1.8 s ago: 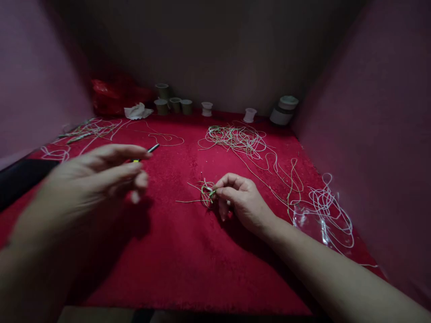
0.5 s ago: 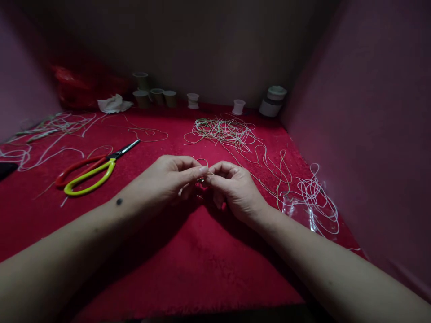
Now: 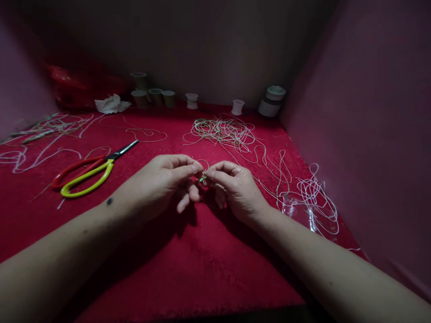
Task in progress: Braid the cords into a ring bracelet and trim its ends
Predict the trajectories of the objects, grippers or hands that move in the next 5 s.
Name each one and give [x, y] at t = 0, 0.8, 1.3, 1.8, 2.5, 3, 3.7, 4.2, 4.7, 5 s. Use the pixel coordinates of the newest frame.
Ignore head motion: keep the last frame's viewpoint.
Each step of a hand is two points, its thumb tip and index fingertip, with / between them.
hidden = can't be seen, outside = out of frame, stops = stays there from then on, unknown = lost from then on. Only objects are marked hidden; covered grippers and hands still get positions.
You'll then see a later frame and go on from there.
left hand: [207, 169]/[205, 178] [208, 177]/[204, 182] [203, 175]/[201, 178] [200, 173]/[200, 176] [200, 174]/[198, 176] [198, 175]/[196, 176] [200, 179]/[198, 181] [200, 180]/[202, 180] [204, 179]/[200, 175] [201, 177]/[200, 179]
right hand: [207, 171]/[210, 176] [207, 179]/[209, 171] [200, 183]/[207, 178] [209, 180]/[206, 177] [211, 181]/[207, 167] [209, 179]/[207, 172] [206, 179]/[206, 180] [201, 178]/[209, 184] [204, 172]/[211, 180] [203, 172]/[209, 180]

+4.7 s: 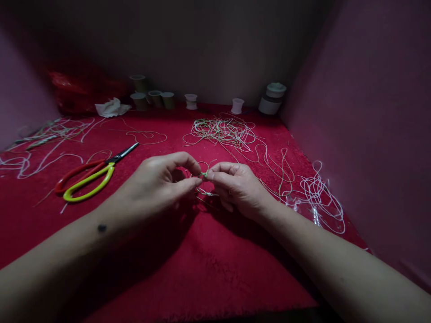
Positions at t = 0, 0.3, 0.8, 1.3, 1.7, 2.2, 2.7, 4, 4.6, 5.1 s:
left hand: [204, 180]/[200, 177] [201, 178]/[201, 180] [201, 181]/[197, 182] [197, 181]/[202, 179] [198, 179]/[197, 179] [199, 179]/[197, 181] [200, 177]/[200, 178] [191, 181]/[199, 168] [199, 181]/[200, 185] [202, 183]/[199, 179]
right hand: [204, 174]/[211, 182] [203, 173]/[209, 182] [202, 179]/[206, 186] [206, 174]/[210, 181] [215, 176]/[206, 168] [213, 180]/[203, 168] [210, 184]/[200, 170] [206, 182]/[203, 158] [206, 187]/[200, 165] [202, 189]/[204, 167]

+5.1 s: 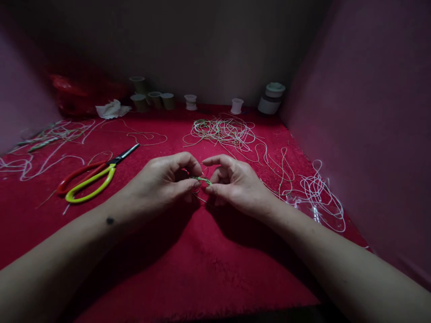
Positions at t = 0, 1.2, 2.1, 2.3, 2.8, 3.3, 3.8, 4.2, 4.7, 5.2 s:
right hand: [202, 189]/[204, 167] [214, 190]/[204, 170] [217, 186]/[209, 170] [212, 183]/[207, 175] [213, 184]/[209, 178] [210, 187]/[209, 179] [210, 186]/[211, 177] [211, 184]/[209, 177] [209, 181]/[209, 173] [209, 182]/[207, 173]

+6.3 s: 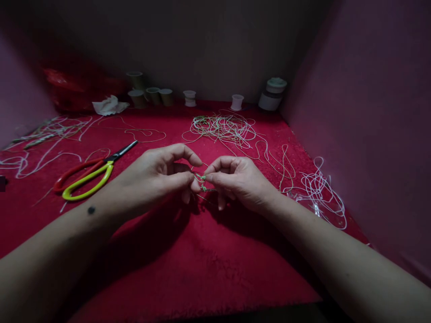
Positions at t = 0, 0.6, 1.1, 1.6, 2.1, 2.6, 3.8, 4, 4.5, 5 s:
green and white braided cord bracelet: [202, 183] [208, 182] [206, 182] [199, 181] [200, 182] [200, 180] [207, 174] stops
left hand: [198, 176]/[200, 166] [198, 180]/[211, 177] [201, 177]/[203, 182] [201, 174]/[198, 173] [198, 175]/[195, 172] [199, 171]/[196, 170] [203, 173]/[202, 173] [203, 171]/[202, 171] [203, 174]/[205, 172] [205, 174]/[206, 173]
right hand: [203, 179]/[206, 179] [209, 173]/[214, 174] [208, 171]/[212, 174] [200, 176]/[205, 181] [198, 177]/[203, 181] [202, 172]/[204, 177] [214, 178]/[208, 168] [213, 177]/[207, 169] [213, 179]/[207, 177] [204, 176]/[211, 184]

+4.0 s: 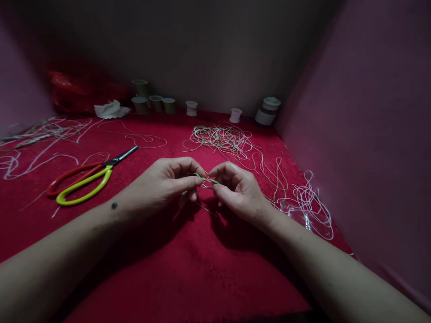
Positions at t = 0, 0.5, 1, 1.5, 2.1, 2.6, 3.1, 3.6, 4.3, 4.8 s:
green and white braided cord bracelet: [207, 183] [209, 184] [207, 185] [209, 183] [211, 186] [211, 189] [209, 193] [207, 196] stops
left hand: [206, 180]/[204, 181] [205, 183]/[207, 181] [207, 183]/[208, 183] [204, 178]/[202, 173] [209, 180]/[209, 180] [205, 182]/[205, 188] [210, 190]/[208, 195] [210, 187]/[205, 198] [205, 184]/[200, 194] [203, 187]/[198, 196]
right hand: [214, 187]/[209, 179] [214, 188]/[208, 186] [206, 186]/[212, 193] [210, 177]/[215, 186] [212, 177]/[213, 182] [211, 179]/[214, 185] [209, 180]/[210, 188] [208, 182]/[210, 191] [205, 186]/[208, 195] [206, 191]/[205, 189]

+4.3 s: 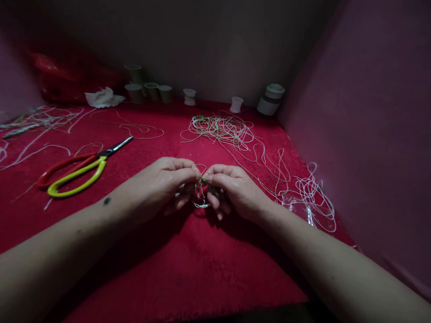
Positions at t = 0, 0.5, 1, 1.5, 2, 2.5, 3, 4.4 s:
left hand: [203, 175]/[197, 186] [200, 179]/[196, 187] [205, 176]/[202, 189] [206, 179]/[201, 190] [208, 181]/[204, 190] [205, 183]/[203, 191] [206, 184]/[203, 191] [209, 188]/[208, 196]
right hand: [203, 178]/[207, 187] [205, 182]/[203, 180] [206, 174]/[208, 176] [199, 177]/[205, 175] [204, 171]/[208, 177] [204, 176]/[205, 177] [199, 182]/[206, 179] [206, 176]/[214, 176]

